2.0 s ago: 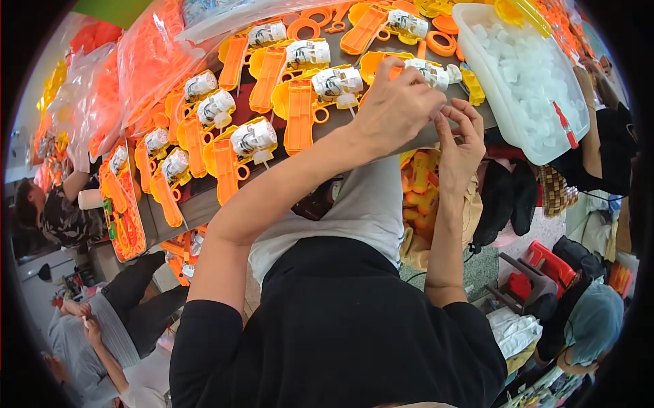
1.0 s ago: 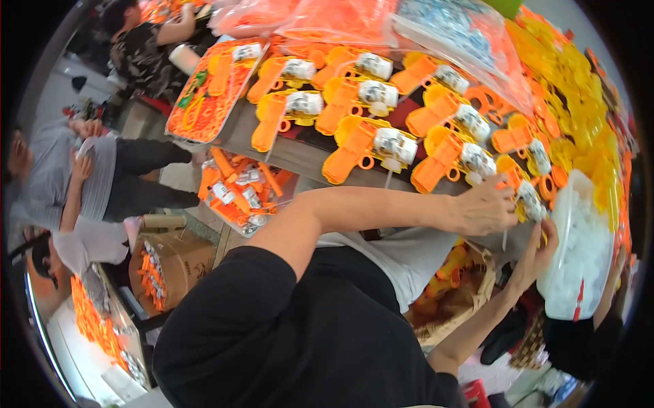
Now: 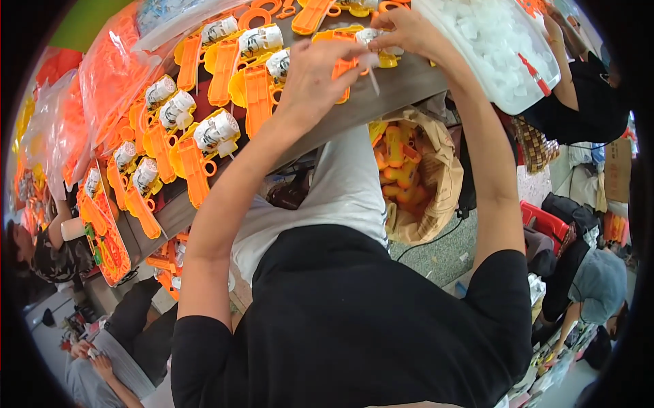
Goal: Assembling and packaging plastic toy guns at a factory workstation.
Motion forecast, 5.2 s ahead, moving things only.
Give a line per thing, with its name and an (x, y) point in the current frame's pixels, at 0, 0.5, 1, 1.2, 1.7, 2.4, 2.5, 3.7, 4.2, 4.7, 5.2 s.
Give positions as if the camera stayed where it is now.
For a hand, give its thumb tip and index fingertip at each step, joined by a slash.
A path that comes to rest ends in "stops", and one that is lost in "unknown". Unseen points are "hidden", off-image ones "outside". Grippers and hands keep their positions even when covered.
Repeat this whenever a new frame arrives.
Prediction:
orange and yellow toy gun body: (345, 49) (358, 40) (331, 42) (329, 41) (348, 48) (359, 43) (360, 43) (355, 40) (355, 44) (358, 38) (358, 38)
translucent white plastic cap: (369, 61) (384, 58) (391, 50) (392, 49) (376, 55) (380, 58) (380, 58) (380, 60) (393, 56) (394, 50) (394, 50)
left hand: (369, 70)/(366, 60) (372, 65)/(387, 53) (379, 65)/(394, 59) (380, 68)/(389, 61) (362, 59)/(362, 33) (364, 65)/(362, 37) (363, 65)/(361, 37) (360, 66)/(360, 41) (323, 25)/(305, 6) (308, 24)/(299, 22) outside
right hand: (373, 45)/(376, 31) (371, 43)/(373, 33) (375, 36)/(371, 30) (376, 33)/(372, 28) (367, 38)/(371, 28) (382, 88)/(387, 84) (381, 89)/(386, 85) (374, 41)/(377, 27) (387, 43)/(388, 27) outside outside

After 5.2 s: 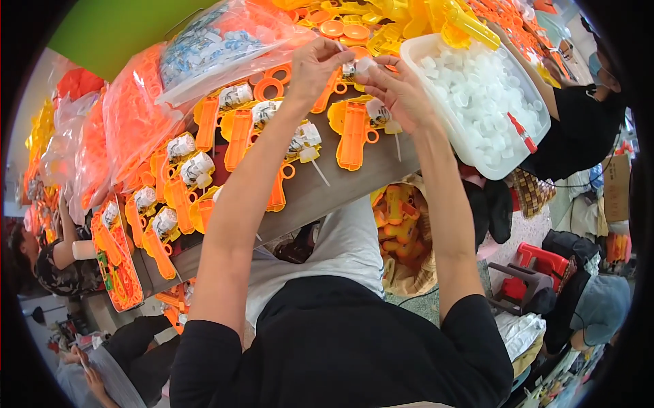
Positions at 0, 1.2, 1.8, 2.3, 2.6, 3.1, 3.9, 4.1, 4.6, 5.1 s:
translucent white plastic cap: (365, 66) (371, 66) (365, 66) (344, 53) (345, 54) (348, 59) (340, 78) (343, 78) (346, 83) (344, 84)
left hand: (349, 56)/(347, 55) (358, 64)/(356, 58) (361, 69)/(359, 59) (359, 60)/(349, 44) (355, 65)/(352, 58) (352, 65)/(349, 51) (341, 80)/(341, 68) (342, 84)/(345, 76) (337, 88)/(349, 79) (331, 89)/(348, 82)
right hand: (376, 67)/(371, 61) (383, 57)/(370, 64) (371, 53)/(369, 62) (350, 52)/(354, 46) (350, 57)/(353, 51) (357, 60)/(362, 57) (343, 64)/(347, 52) (341, 70)/(342, 59) (344, 70)/(343, 58) (339, 71)/(341, 63)

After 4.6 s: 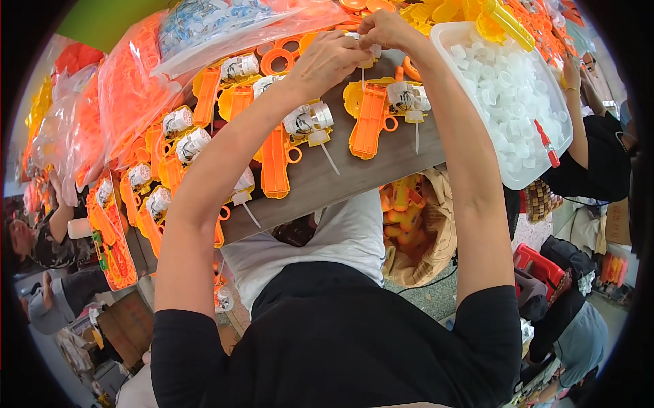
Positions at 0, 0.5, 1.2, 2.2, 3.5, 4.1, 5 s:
orange and yellow toy gun body: (345, 45) (344, 45) (334, 45) (325, 52) (312, 69) stops
orange and yellow toy gun body: (285, 129) (285, 129) (285, 129) (285, 129) (285, 129) (281, 144) (286, 150)
yellow toy gun shell half: hidden hidden hidden hidden (299, 58) (305, 128) (309, 139)
left hand: (353, 65)/(368, 56) (347, 65)/(367, 60) (336, 52)/(348, 43) (333, 89)/(338, 62) (289, 70)/(293, 4) (307, 146)/(305, 103) (300, 153)/(312, 116)
right hand: (362, 45)/(361, 33) (357, 46)/(360, 38) (352, 47)/(361, 36) (440, 5)/(447, 5) (353, 1)/(329, 10) (366, 131)/(355, 95) (335, 153)/(331, 102)

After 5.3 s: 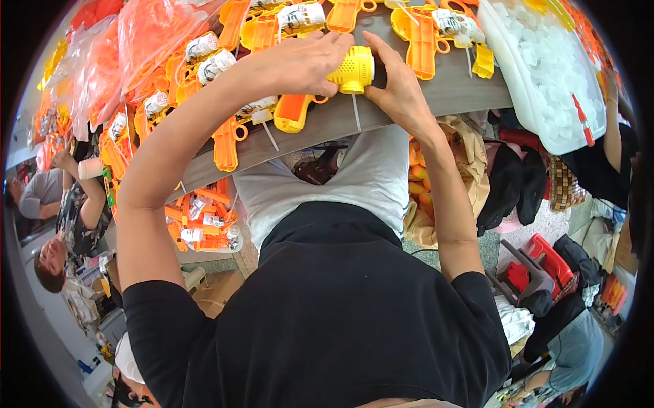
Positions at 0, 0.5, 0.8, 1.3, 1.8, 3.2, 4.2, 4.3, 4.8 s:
orange and yellow toy gun body: (315, 75) (342, 90) (336, 89) (255, 116) (223, 136) (181, 103) (114, 192) stops
orange and yellow toy gun body: (237, 116) (237, 116) (237, 116) (237, 116) (237, 116) (237, 116) (237, 116) (237, 116) (251, 107)
yellow toy gun shell half: (343, 69) (378, 84) (356, 81) (254, 113) (223, 136) (166, 100) (106, 190) stops
left hand: (330, 87)/(343, 51) (351, 100)/(372, 50) (338, 122)/(327, 59) (262, 147)/(222, 97) (229, 164)/(185, 128) (165, 102)/(156, 81) (104, 183)/(90, 185) (130, 165)/(114, 160) (265, 127)/(255, 101)
right hand: (369, 87)/(366, 35) (377, 90)/(381, 47) (384, 113)/(390, 53) (272, 125)/(258, 71) (223, 128)/(214, 116) (224, 101)/(216, 77) (282, 80)/(275, 79) (316, 76)/(309, 75) (455, 44)/(451, 19)

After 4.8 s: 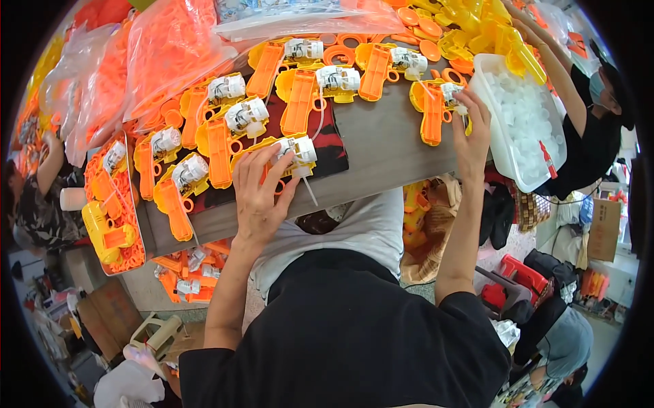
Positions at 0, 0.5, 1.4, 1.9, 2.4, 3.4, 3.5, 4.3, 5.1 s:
orange and yellow toy gun body: (274, 158) (275, 158) (288, 151) (288, 151) (301, 152) (256, 166) (257, 172) (259, 162) (260, 165)
yellow toy gun shell half: hidden hidden hidden hidden hidden hidden hidden (453, 42) (239, 170)
left hand: (293, 180)/(290, 154) (293, 181)/(290, 154) (195, 207)/(179, 195) (187, 215)/(174, 204) (211, 217)/(196, 204) (287, 183)/(271, 145) (287, 191)/(272, 150) (282, 174)/(282, 146) (243, 193)/(220, 154)
right hand: (456, 113)/(456, 93) (380, 72)/(367, 45) (189, 159)/(165, 113) (136, 170)/(113, 143) (315, 153)/(305, 135) (419, 24)/(422, 16) (433, 9)/(435, 4) outside (441, 95)/(454, 78)

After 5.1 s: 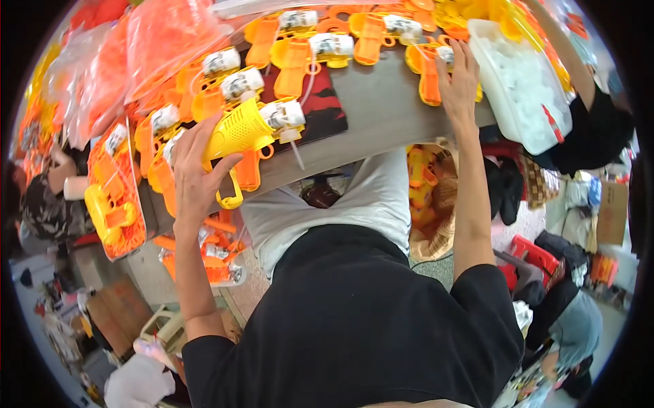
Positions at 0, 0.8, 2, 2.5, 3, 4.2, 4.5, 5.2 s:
orange and yellow toy gun body: (433, 59) (368, 73) stops
orange and yellow toy gun body: (257, 126) (255, 133) (263, 135) (263, 137) (261, 139) (265, 146) (264, 131) (225, 128)
yellow toy gun shell half: (237, 133) (276, 121) (285, 127) (287, 130) (287, 132) (265, 143) (276, 122) (207, 128)
left hand: (240, 155)/(218, 117) (275, 143)/(276, 96) (274, 145)/(287, 111) (273, 148)/(287, 112) (277, 147)/(295, 106) (271, 166)/(244, 124) (279, 149)/(266, 89) (230, 154)/(217, 112)
right hand: (437, 58)/(449, 42) (315, 134)/(305, 94) (310, 140)/(301, 92) (309, 143)/(300, 94) (305, 146)/(303, 92) (285, 133)/(282, 98) (284, 146)/(283, 84) (287, 127)/(280, 96)

